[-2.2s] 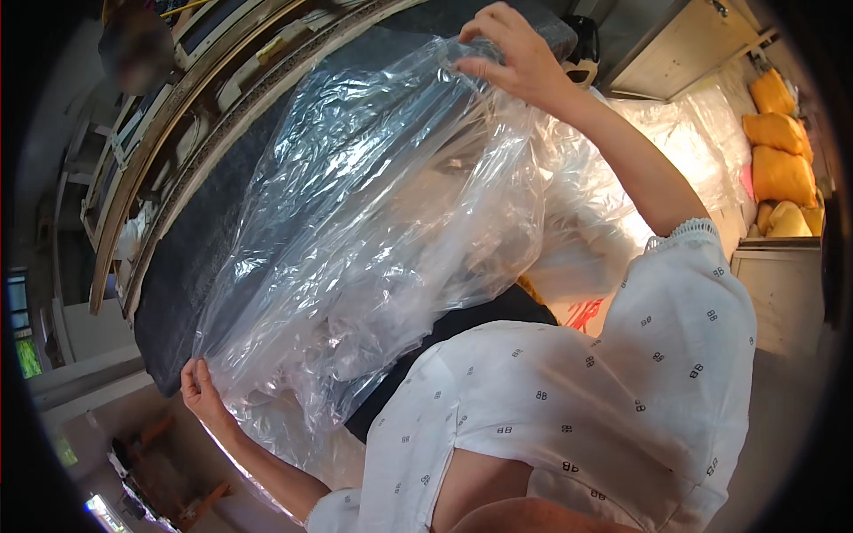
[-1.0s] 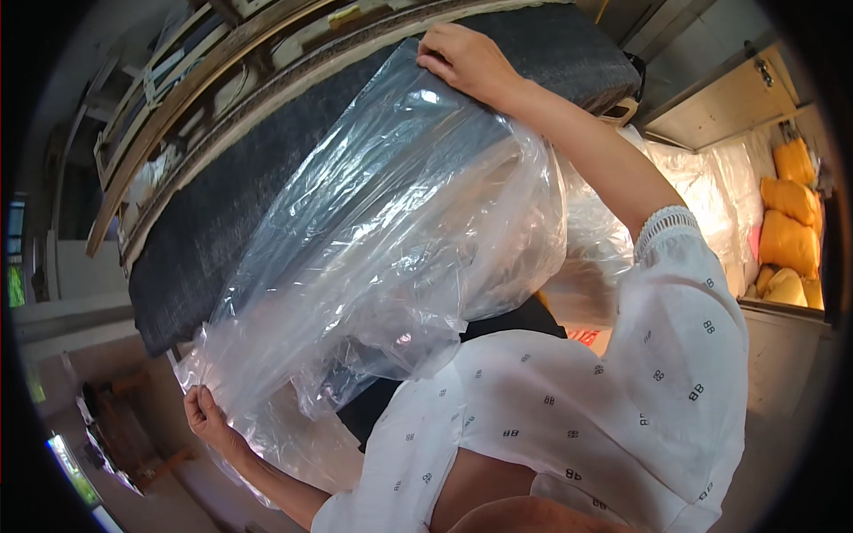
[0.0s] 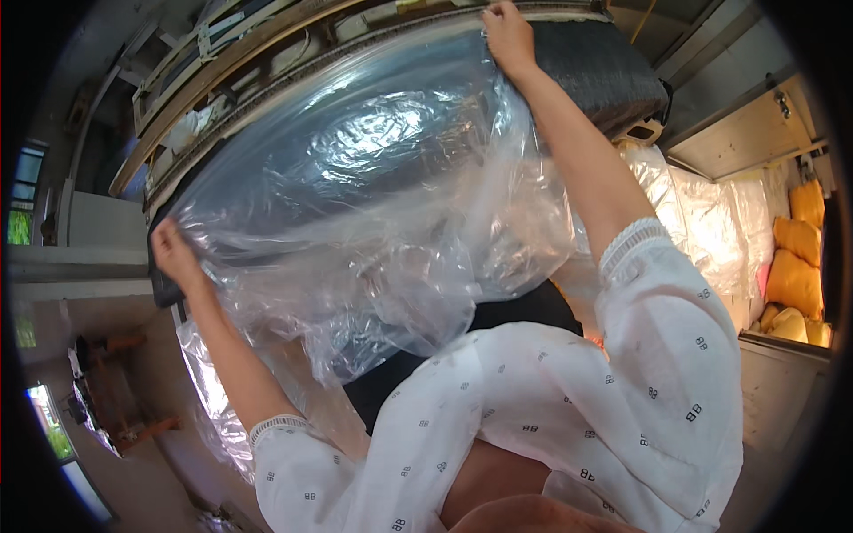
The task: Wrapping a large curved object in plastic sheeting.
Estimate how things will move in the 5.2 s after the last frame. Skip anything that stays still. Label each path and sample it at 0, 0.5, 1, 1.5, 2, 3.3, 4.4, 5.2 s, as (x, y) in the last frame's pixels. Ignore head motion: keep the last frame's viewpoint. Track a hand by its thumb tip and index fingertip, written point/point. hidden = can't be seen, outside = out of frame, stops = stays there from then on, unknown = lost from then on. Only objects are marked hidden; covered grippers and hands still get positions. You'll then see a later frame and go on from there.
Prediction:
large clear plastic sheet: (380, 207) (381, 183) (380, 180) (379, 196) (425, 222) (423, 267) (334, 293) (497, 197)
left hand: (167, 226)/(170, 224) (187, 152)/(188, 156) (175, 161)/(177, 168) (158, 265)/(159, 266) (311, 172)/(305, 145) (443, 219)/(437, 193) (178, 436)/(177, 422) (236, 292)/(240, 291)
right hand: (491, 11)/(493, 9) (486, 9)/(500, 8) outside/(528, 4) (501, 44)/(501, 50) (491, 136)/(480, 140) (485, 251)/(461, 215) (502, 136)/(490, 145) (658, 48)/(665, 35)

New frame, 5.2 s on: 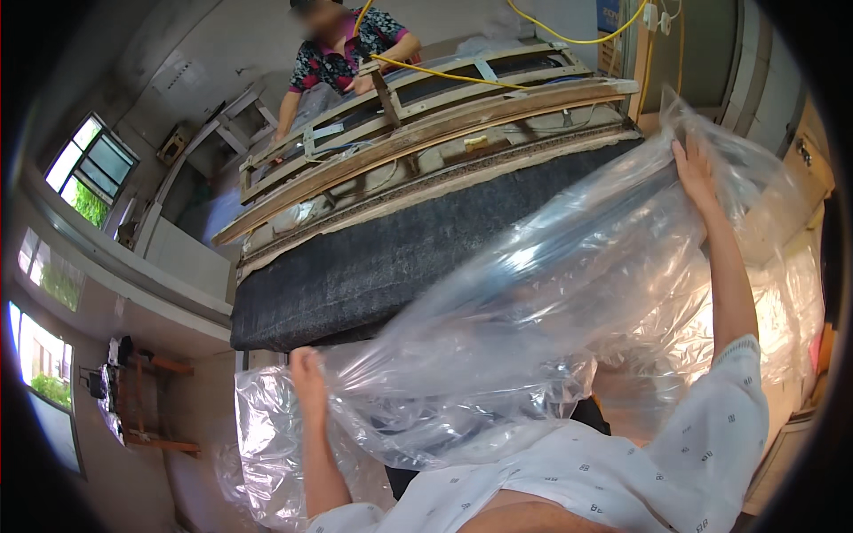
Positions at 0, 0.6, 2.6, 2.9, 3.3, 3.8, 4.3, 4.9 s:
large clear plastic sheet: (533, 306) (519, 272) (414, 338) (450, 325) (436, 318) (432, 313) (442, 322) (463, 304)
left hand: (306, 357)/(310, 357) (222, 323)/(222, 324) (233, 292)/(232, 292) (228, 293)/(227, 295) (239, 290)/(237, 291) (240, 285)/(241, 287) (243, 285)/(241, 284) (252, 281)/(247, 283)
right hand: (674, 146)/(681, 129) (682, 155)/(689, 142) (621, 229)/(613, 215) (518, 399)/(518, 395) (442, 387)/(443, 380) (441, 405)/(444, 388) (614, 269)/(567, 249) (662, 242)/(643, 235)

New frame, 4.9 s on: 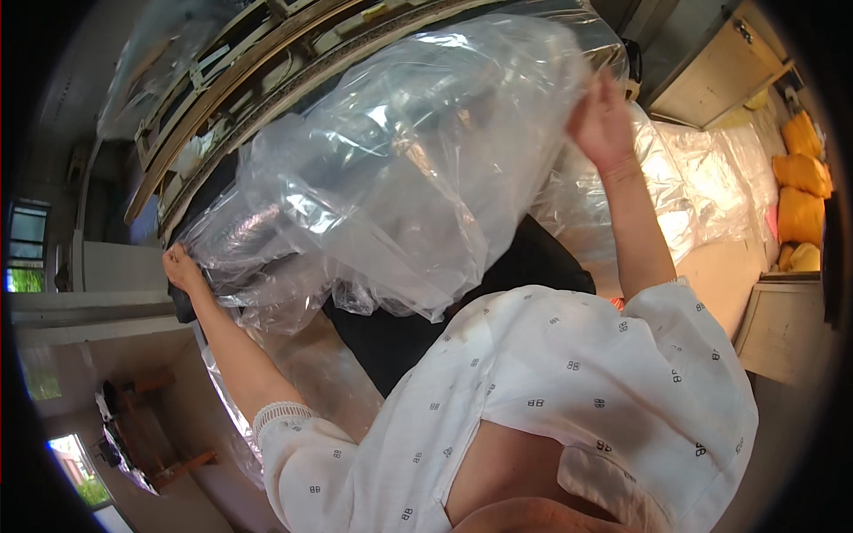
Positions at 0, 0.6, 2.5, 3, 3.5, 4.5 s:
large clear plastic sheet: (400, 173) (387, 184) (409, 185) (448, 188) (451, 207) (432, 236)
right hand: (609, 76)/(588, 67) (509, 151)/(503, 167) (536, 214)/(521, 203) (644, 135)/(626, 135) (659, 103)/(646, 114) (583, 198)/(574, 176)

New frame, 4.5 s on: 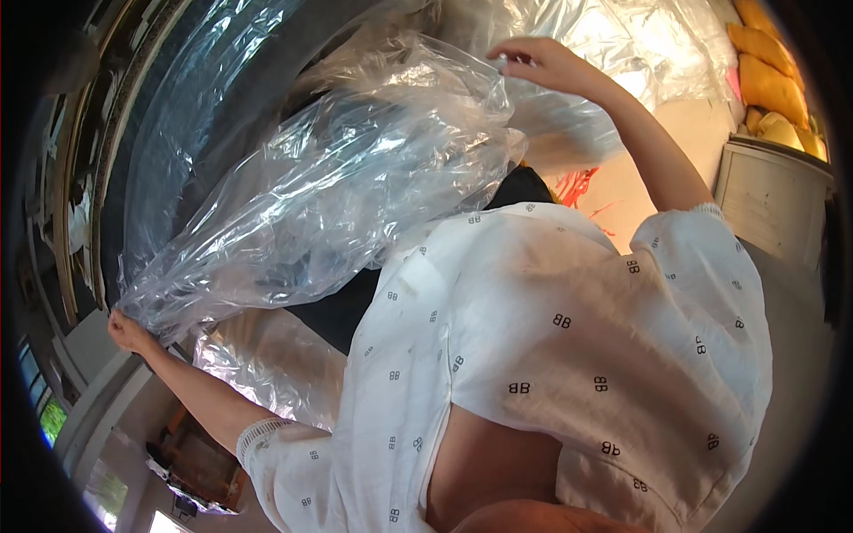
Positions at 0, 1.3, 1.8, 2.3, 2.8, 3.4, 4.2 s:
large clear plastic sheet: (333, 173) (308, 170) (298, 103) (297, 108) (290, 131) (222, 151) (245, 132)
left hand: (115, 309)/(113, 314) (116, 309)/(117, 313) (121, 315)/(123, 317) (123, 361)/(123, 360) (171, 448)/(167, 441) (119, 393)/(117, 385) (95, 265)/(98, 272)
right hand: (508, 76)/(490, 52) (518, 59)/(527, 63) outside outside outside unknown

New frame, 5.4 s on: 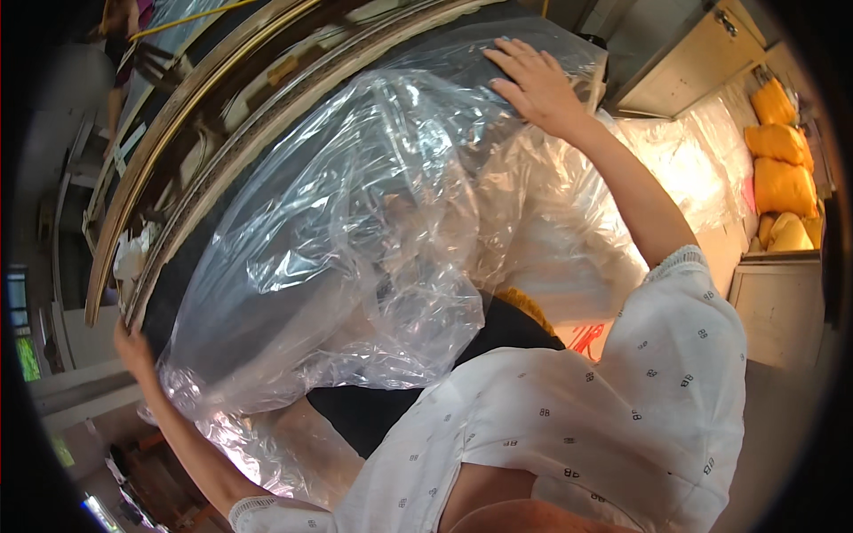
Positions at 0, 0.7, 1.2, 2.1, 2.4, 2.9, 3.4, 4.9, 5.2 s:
large clear plastic sheet: (367, 233) (355, 253) (335, 257) (375, 220) (376, 233) (354, 261) (351, 253) (335, 227) (315, 257)
left hand: (133, 324)/(124, 317) (191, 333)/(185, 333) (176, 282)/(170, 283) (190, 286)/(188, 286) (188, 291)/(187, 292) (166, 402)/(161, 399) (171, 419)/(173, 410) (146, 271)/(147, 280) (151, 347)/(156, 344)
right hand: (502, 85)/(500, 52) (452, 138)/(442, 91) (518, 116)/(511, 102) (548, 99)/(552, 100) (533, 84)/(531, 64) (464, 99)/(453, 67) (450, 23)/(451, 25) outside (461, 3)/(455, 13)

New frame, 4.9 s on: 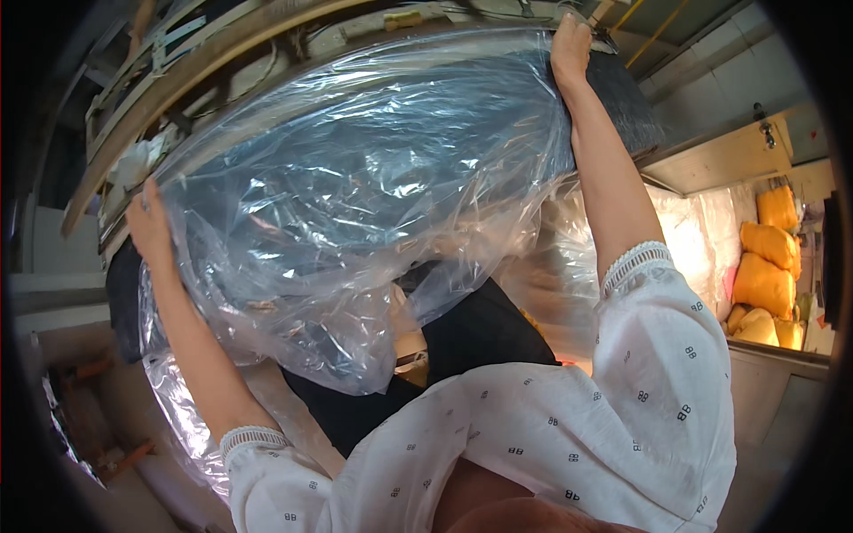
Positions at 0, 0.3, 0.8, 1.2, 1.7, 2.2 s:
large clear plastic sheet: (360, 200) (340, 226) (394, 223) (401, 212) (261, 416) (303, 414)
left hand: (143, 186)/(138, 197) (126, 280)/(132, 277) (274, 301)/(253, 291) (278, 295)/(260, 291) outside (204, 472)/(185, 464)
right hand: (570, 16)/(569, 28) (575, 38)/(561, 43) (597, 52)/(587, 53) (593, 47)/(586, 45) (594, 55)/(583, 46) (585, 63)/(581, 48)

